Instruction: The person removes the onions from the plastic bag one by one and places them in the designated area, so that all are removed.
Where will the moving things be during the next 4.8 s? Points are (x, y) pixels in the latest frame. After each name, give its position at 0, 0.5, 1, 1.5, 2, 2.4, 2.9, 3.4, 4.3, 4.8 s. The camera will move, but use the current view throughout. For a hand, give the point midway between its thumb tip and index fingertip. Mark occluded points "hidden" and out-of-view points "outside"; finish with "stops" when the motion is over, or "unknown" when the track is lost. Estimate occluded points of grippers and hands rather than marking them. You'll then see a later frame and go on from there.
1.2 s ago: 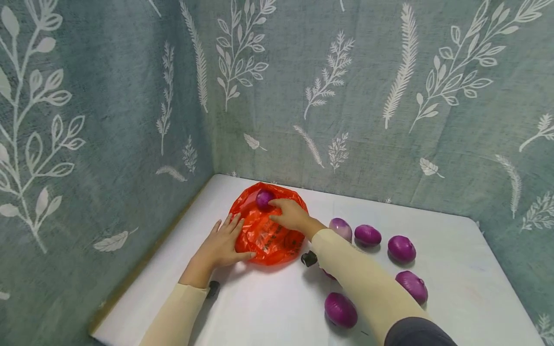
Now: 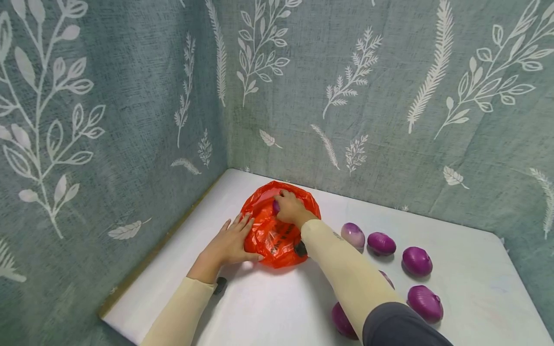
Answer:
purple onion: (279, 206) (278, 210) (289, 218) (306, 228) (320, 241) (332, 251) (355, 268) (374, 283) (393, 312) (395, 321)
right hand: (266, 205) (271, 209) (282, 216) (298, 223) (312, 237) (325, 247) (349, 260) (369, 275) (387, 304) (390, 313)

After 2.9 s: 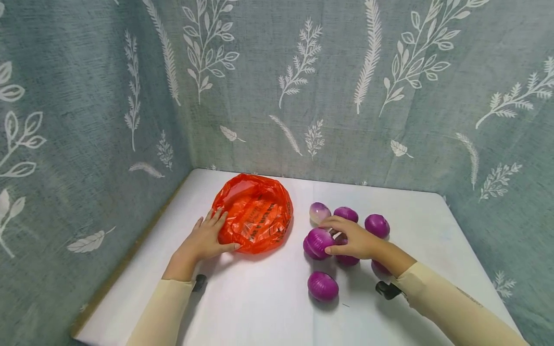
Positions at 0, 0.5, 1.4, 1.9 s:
purple onion: (319, 243) (337, 254) (355, 276) (358, 284)
right hand: (314, 237) (332, 247) (350, 269) (353, 277)

